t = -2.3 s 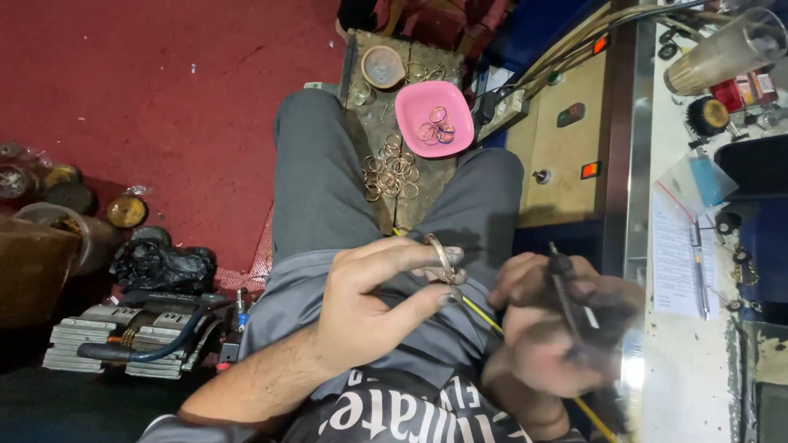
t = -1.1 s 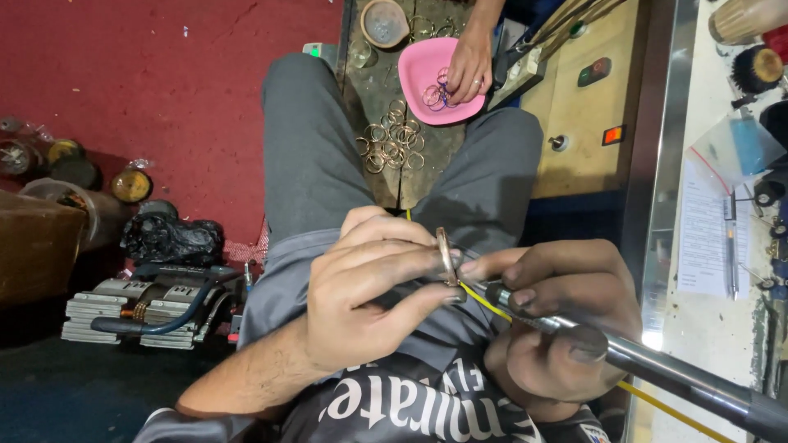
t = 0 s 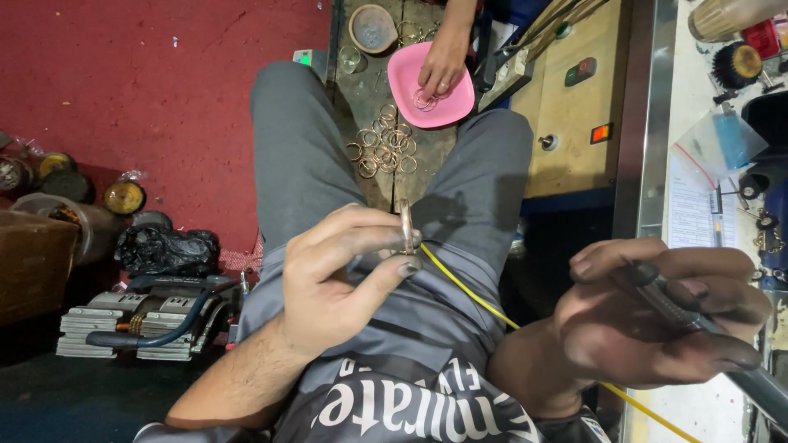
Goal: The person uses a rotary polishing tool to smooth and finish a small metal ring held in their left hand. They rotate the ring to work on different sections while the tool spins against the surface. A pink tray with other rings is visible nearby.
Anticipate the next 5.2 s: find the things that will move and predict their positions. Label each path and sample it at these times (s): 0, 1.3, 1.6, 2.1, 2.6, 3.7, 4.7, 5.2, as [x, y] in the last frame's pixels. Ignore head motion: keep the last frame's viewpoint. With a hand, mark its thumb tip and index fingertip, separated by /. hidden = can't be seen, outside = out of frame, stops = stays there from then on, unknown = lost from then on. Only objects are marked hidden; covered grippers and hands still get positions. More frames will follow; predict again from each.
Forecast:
rose-gold metal ring: [406, 229] [416, 227] [419, 228] [426, 232] [443, 228] [472, 259] stops
rotary polishing tool with yellow cord: [708, 335] [695, 339] [698, 343] [705, 345] [690, 346] [643, 348] [638, 351] [638, 352]
left hand: [414, 257]/[407, 240] [423, 257]/[419, 243] [425, 256]/[420, 244] [434, 261]/[429, 249] [450, 266]/[444, 238] [485, 302]/[469, 269] stops
right hand: [725, 358]/[692, 293] [709, 333]/[661, 276] [706, 338]/[662, 278] [718, 336]/[684, 277] [668, 326]/[730, 275] [604, 325]/[560, 307] [592, 323]/[556, 306] [586, 325]/[551, 308]

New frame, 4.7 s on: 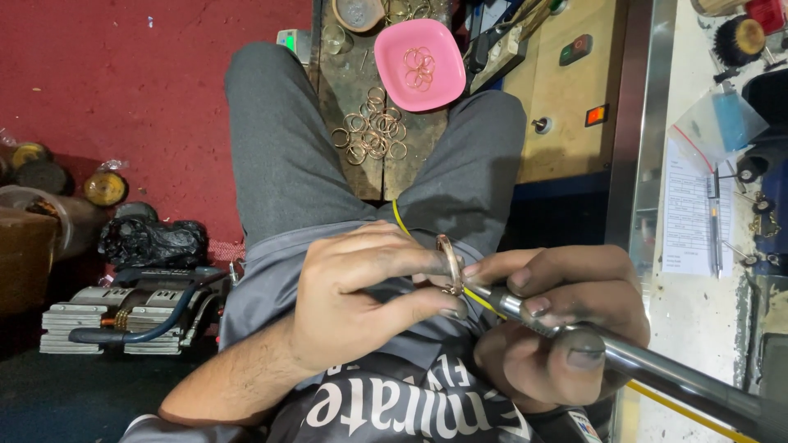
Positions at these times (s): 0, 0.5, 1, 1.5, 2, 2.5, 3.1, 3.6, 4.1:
rose-gold metal ring: [449, 263] [454, 260] [451, 259] [458, 258] [456, 259] [445, 260] [431, 261] [429, 261] [443, 249]
rotary polishing tool with yellow cord: [628, 361] [628, 361] [624, 363] [611, 369] [609, 371] [603, 371] [596, 364] [604, 368] [617, 368]
left hand: [461, 307]/[451, 268] [461, 302]/[452, 269] [462, 301]/[453, 271] [457, 297]/[443, 278] [457, 300]/[444, 280] [455, 298]/[440, 279] [456, 289]/[435, 281] [456, 286]/[436, 276] [464, 293]/[440, 264]
right hand: [579, 332]/[542, 308] [572, 333]/[536, 311] [567, 330]/[528, 314] [560, 335]/[518, 318] [560, 339]/[515, 319] [555, 337]/[511, 318] [544, 333]/[507, 315] [549, 336]/[512, 313] [555, 336]/[522, 308]

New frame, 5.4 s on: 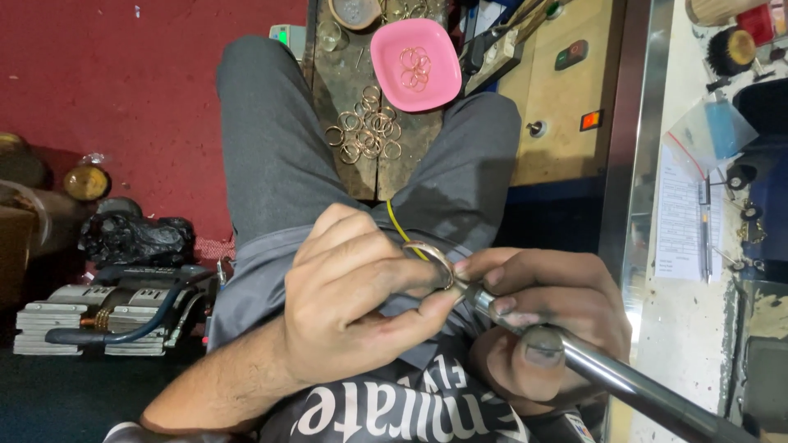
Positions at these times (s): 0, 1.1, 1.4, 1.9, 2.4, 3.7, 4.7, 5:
rotary polishing tool with yellow cord: [603, 370] [601, 362] [601, 360] [601, 358] [602, 358] [592, 377] [583, 373] [582, 369]
left hand: [463, 279]/[430, 283] [462, 284]/[441, 265] [459, 286]/[440, 267] [460, 292]/[438, 264] [461, 294]/[442, 269] [461, 288]/[435, 286] [456, 283]/[436, 280] [458, 285]/[436, 278]
right hand: [548, 341]/[509, 316] [548, 332]/[510, 306] [549, 331]/[513, 305] [550, 326]/[512, 309] [557, 327]/[515, 312] [495, 329]/[506, 324] [540, 352]/[507, 325] [549, 347]/[506, 321]

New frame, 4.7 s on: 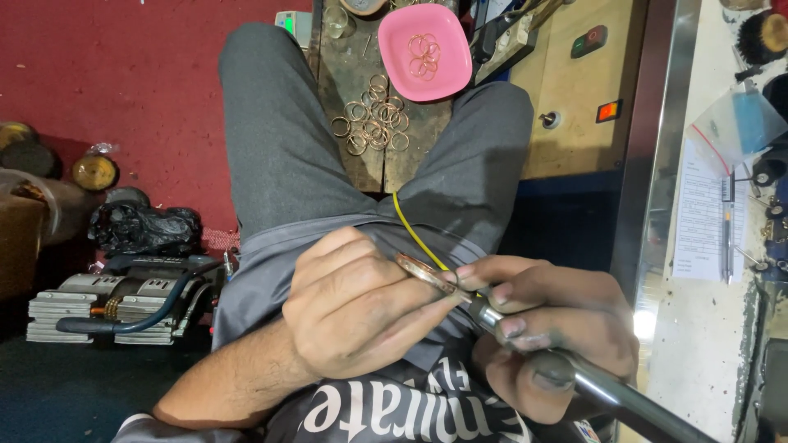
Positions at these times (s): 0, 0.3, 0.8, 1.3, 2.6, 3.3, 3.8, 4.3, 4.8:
rose-gold metal ring: [426, 273] [427, 273] [426, 272] [425, 269] [434, 265] [444, 261] [452, 259] [456, 260] [458, 261]
left hand: [466, 287]/[446, 284] [468, 289]/[446, 281] [470, 290]/[438, 282] [468, 289]/[435, 281] [470, 304]/[441, 281] stops
right hand: [556, 365]/[519, 331] [566, 359]/[518, 327] [570, 348]/[521, 322] [563, 354]/[521, 324] [563, 363]/[518, 329] [520, 346]/[520, 331] [559, 350]/[517, 329] stops

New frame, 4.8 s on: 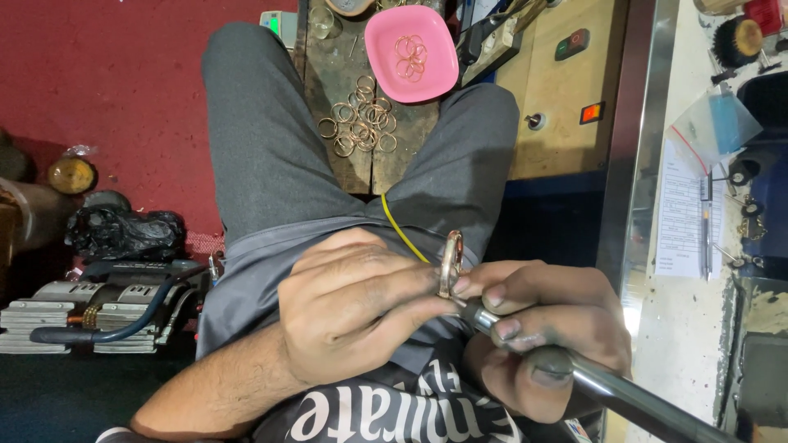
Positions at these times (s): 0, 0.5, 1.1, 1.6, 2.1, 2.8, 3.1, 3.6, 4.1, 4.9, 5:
rose-gold metal ring: [451, 263] [436, 262] [422, 264] [418, 265] [421, 263] [440, 252] [437, 247] [438, 247] [436, 245] [418, 246] [417, 246]
rotary polishing tool with yellow cord: [596, 381] [592, 378] [587, 373] [586, 372] [598, 373] [639, 372] [619, 376] [609, 372] [605, 367] [590, 362] [586, 363]
left hand: [460, 306]/[441, 280] [462, 302]/[438, 286] [454, 280]/[430, 282] [445, 278]/[425, 280] [452, 278]/[428, 279] [456, 296]/[445, 267] [451, 286]/[441, 257] [452, 284]/[447, 263] [454, 281]/[443, 264] [451, 269]/[431, 261] [448, 269]/[430, 261]
right hand: [556, 350]/[513, 330] [553, 349]/[515, 328] [540, 342]/[506, 320] [527, 334]/[492, 313] [530, 335]/[499, 313] [600, 338]/[550, 306] [567, 352]/[521, 312] [550, 334]/[508, 304] [541, 335]/[506, 301] [526, 327]/[495, 295] [522, 331]/[490, 297]

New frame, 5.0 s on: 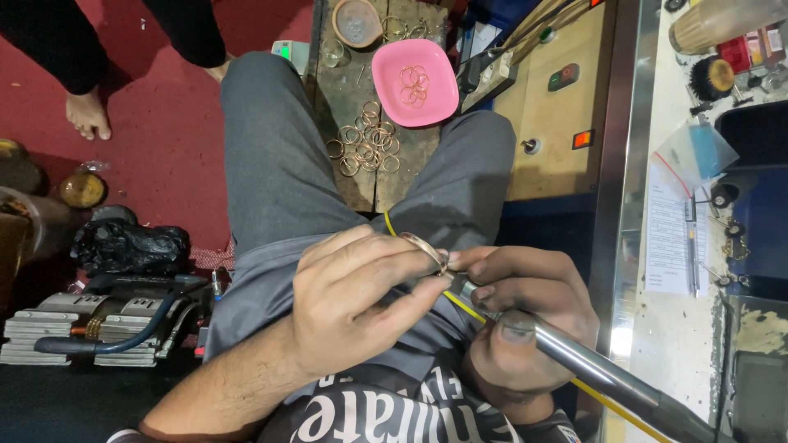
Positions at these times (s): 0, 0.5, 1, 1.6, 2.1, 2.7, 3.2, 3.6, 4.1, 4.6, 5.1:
rose-gold metal ring: [424, 253] [422, 253] [434, 253] [439, 238] [451, 266] [452, 273] [464, 267] [433, 254] [429, 251] [428, 244] [280, 186]
rotary polishing tool with yellow cord: [576, 356] [575, 356] [605, 350] [592, 337] [534, 326] [539, 330] [524, 317] [562, 327] [553, 322] [622, 360] [651, 360]
left hand: [451, 274]/[435, 266] [451, 274]/[435, 266] [452, 292]/[440, 268] [426, 267]/[429, 249] [424, 281]/[425, 250] [419, 280]/[406, 277] [455, 291]/[448, 275] [442, 288]/[436, 269] [441, 287]/[431, 266] [438, 281]/[433, 257] [275, 208]/[285, 197]
right hand: [518, 325]/[489, 300] [522, 319]/[491, 299] [567, 325]/[531, 298] [556, 306]/[562, 278] [480, 268]/[513, 289] [476, 273]/[511, 298] [471, 257]/[500, 275] [518, 298]/[541, 274] [522, 272]/[557, 255] [585, 341]/[526, 298] [644, 350]/[608, 296]

